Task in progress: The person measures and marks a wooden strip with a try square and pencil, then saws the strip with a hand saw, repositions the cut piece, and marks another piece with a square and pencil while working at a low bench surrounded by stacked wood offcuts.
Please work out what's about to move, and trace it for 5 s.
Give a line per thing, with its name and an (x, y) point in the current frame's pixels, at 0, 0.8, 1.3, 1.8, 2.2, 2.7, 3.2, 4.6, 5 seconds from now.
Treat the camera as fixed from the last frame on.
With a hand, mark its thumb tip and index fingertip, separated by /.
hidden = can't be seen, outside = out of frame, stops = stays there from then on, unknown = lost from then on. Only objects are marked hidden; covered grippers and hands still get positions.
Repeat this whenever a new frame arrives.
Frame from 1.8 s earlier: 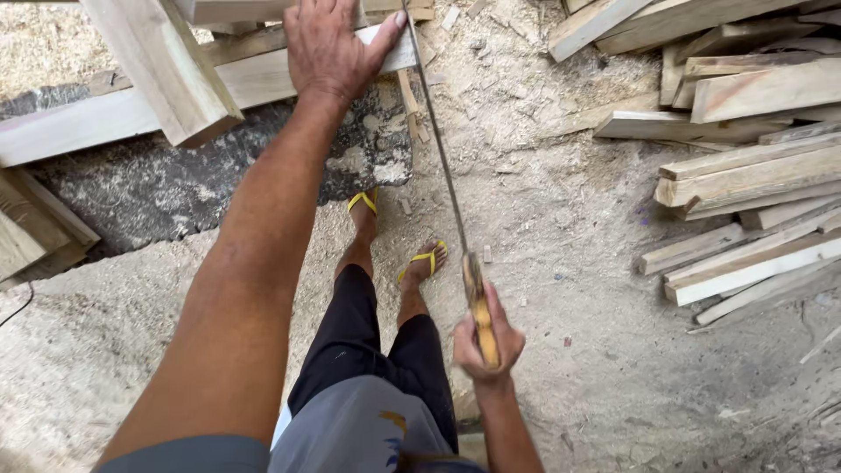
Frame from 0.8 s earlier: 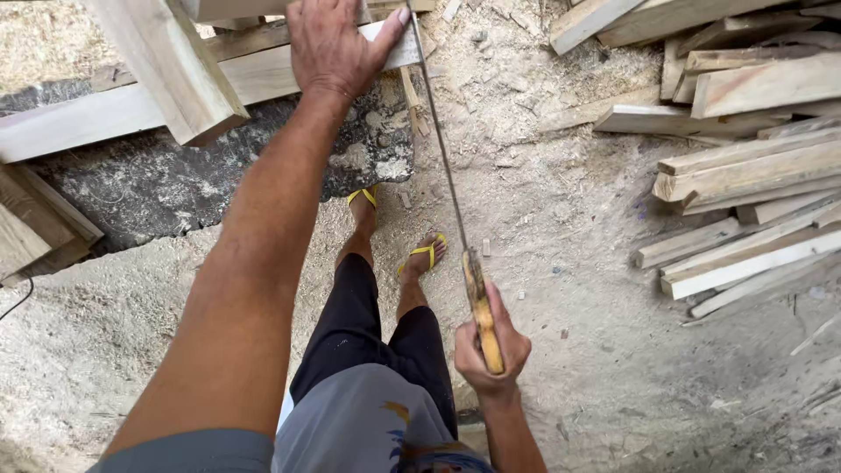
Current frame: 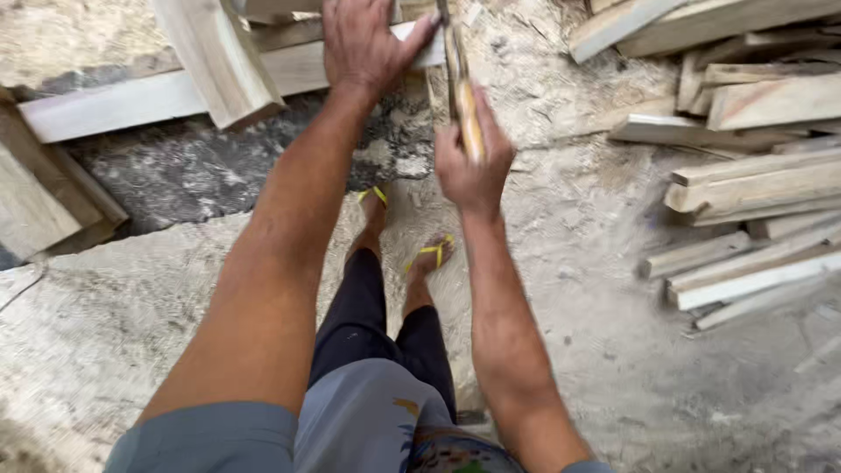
pale wooden strip: (273, 72) (268, 74) (269, 75) (271, 74) (275, 71) (271, 70) (274, 75) (239, 77) (274, 97)
hand saw with wooden handle: (451, 39) (467, 145) (468, 154) (470, 167) (458, 112) (449, 56) (451, 75) (454, 185) (460, 176)
left hand: (435, 16)/outside (432, 20)/(385, 12) (431, 21)/(386, 15) (432, 19)/(385, 12) (430, 18)/(385, 12) (431, 16)/outside (432, 17)/(387, 17) (356, 99)/(309, 31) (296, 112)/(274, 56)
right hand: (461, 150)/(478, 112) (476, 255)/(499, 216) (479, 278)/(502, 236) (483, 305)/(506, 264) (471, 253)/(495, 212) (460, 175)/(477, 133) (467, 201)/(485, 161) (457, 267)/(480, 228) (454, 256)/(486, 221)

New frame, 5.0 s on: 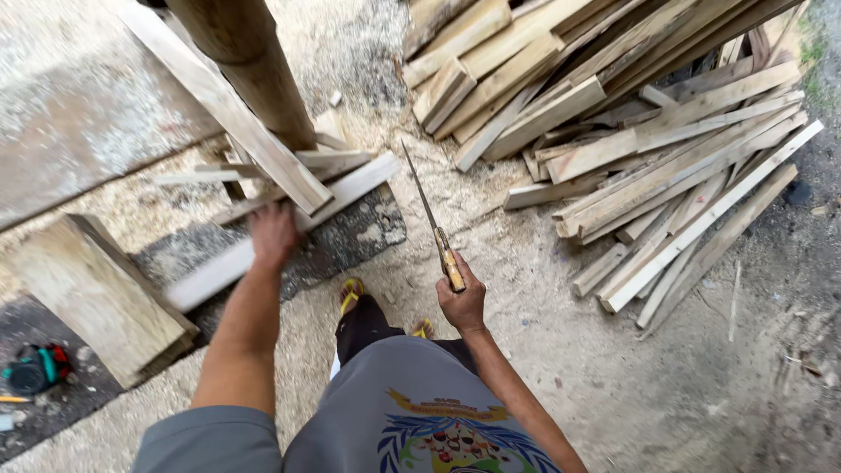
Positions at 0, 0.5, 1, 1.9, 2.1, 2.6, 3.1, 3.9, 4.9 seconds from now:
pale wooden strip: (286, 230) (359, 267) (332, 347) (129, 421) (120, 416) (57, 408) outside stops
hand saw with wooden handle: (431, 219) (441, 225) (364, 297) (188, 227) (188, 215) (174, 209) (188, 222) stops
teal and black tape measure: (37, 369) (37, 369) (37, 369) (37, 369) (37, 369) (37, 369) (37, 369) (57, 366) (6, 353)
yellow pencil: (13, 399) (13, 399) (13, 399) (13, 399) (13, 399) (13, 399) (12, 391) (99, 364) (166, 288)
left hand: (305, 234)/(287, 203) (374, 283)/(341, 254) (349, 355)/(316, 340) (166, 418)/(129, 407) (154, 408)/(109, 392) (98, 407)/(50, 383) (35, 358)/(7, 311) (105, 391)/(75, 345) (49, 342)/(37, 338)
right hand: (443, 278)/(454, 250) (456, 277)/(461, 245) (435, 334)/(418, 314) (233, 298)/(190, 282) (234, 288)/(190, 268) (191, 288)/(175, 265) outside (71, 378)/(60, 360) (117, 295)/(126, 289)

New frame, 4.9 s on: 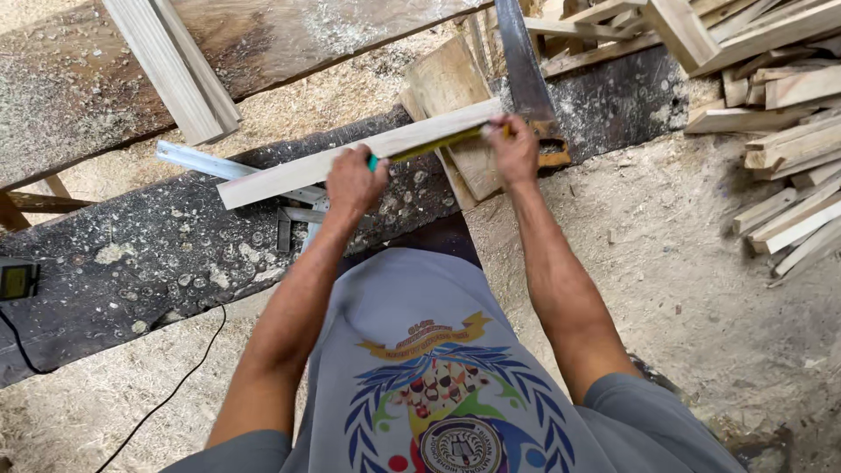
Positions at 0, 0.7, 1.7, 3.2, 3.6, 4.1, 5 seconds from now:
teal and black tape measure: (371, 163) (339, 151) (340, 158) (341, 153) (321, 177) (305, 197) (273, 237)
yellow pencil: (506, 129) (515, 117) (391, 159) (408, 179) hidden hidden (417, 203)
small dark try square: (300, 215) (300, 215) (300, 215) (300, 215) (300, 215) (329, 212) (380, 168)
left hand: (391, 162)/(371, 159) (359, 154)/(336, 148) (364, 152)/(339, 145) (369, 148)/(343, 142) (341, 172)/(322, 170) (302, 197)/(281, 192) (374, 137)/(361, 121)
right hand: (481, 125)/(487, 120) (501, 91)/(507, 97) (369, 150)/(373, 146) (388, 167)/(393, 169) (368, 180)/(368, 183) (367, 225)/(372, 221) (411, 169)/(408, 181)

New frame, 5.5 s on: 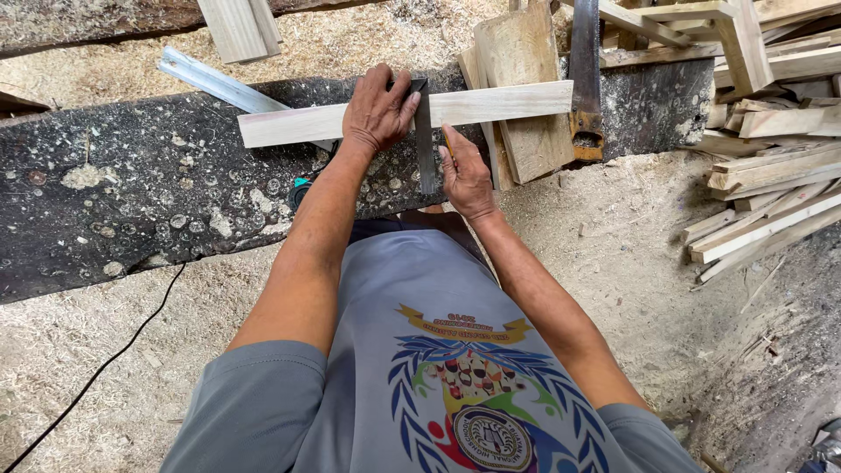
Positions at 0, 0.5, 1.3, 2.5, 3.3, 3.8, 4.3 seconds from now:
yellow pencil: hidden hidden hidden (469, 96) (470, 69) (453, 105) (439, 112)
right hand: (440, 147)/(443, 120) (433, 143)/(432, 114) (438, 142)/(431, 116) (460, 118)/(459, 86) (461, 99)/(458, 74) (456, 123)/(456, 90) (438, 131)/(444, 98)

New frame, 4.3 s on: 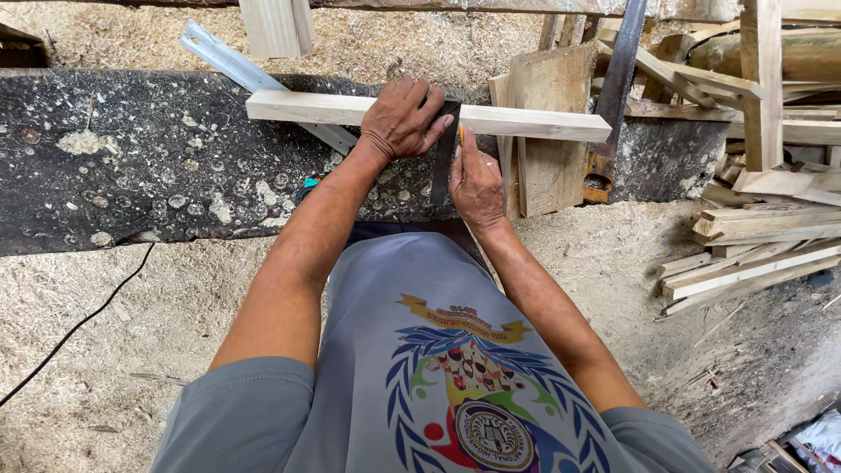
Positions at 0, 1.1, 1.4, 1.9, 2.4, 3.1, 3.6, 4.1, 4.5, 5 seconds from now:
pale wooden strip: (428, 117) (429, 116) (430, 116) (430, 115) (431, 112) (427, 130) (421, 125) (405, 142) (462, 181) (584, 238)
hand saw with wooden handle: (615, 89) (615, 89) (615, 89) (615, 89) (615, 89) (615, 89) (604, 101) (587, 85) (619, 157) (671, 267)
yellow pencil: (461, 134) (461, 134) (462, 132) (461, 128) (460, 131) (443, 165) stops
small dark try square: (445, 147) (447, 145) (446, 144) (447, 144) (446, 143) (413, 199) stops
left hand: (448, 119)/(435, 97) (451, 118)/(439, 94) (452, 118)/(438, 92) (452, 116)/(439, 91) (451, 112)/(438, 90) (414, 175)/(407, 156) (404, 154)/(403, 116) (391, 165)/(392, 125) (457, 208)/(445, 177) (570, 259)/(569, 232)
right hand: (457, 152)/(469, 123) (457, 153)/(470, 124) (457, 150)/(470, 122) (457, 149)/(470, 120) (457, 152)/(470, 123) (437, 169)/(447, 155) (573, 169)/(583, 164) (562, 173)/(571, 164) (618, 237)/(621, 236) (652, 347)/(655, 344)

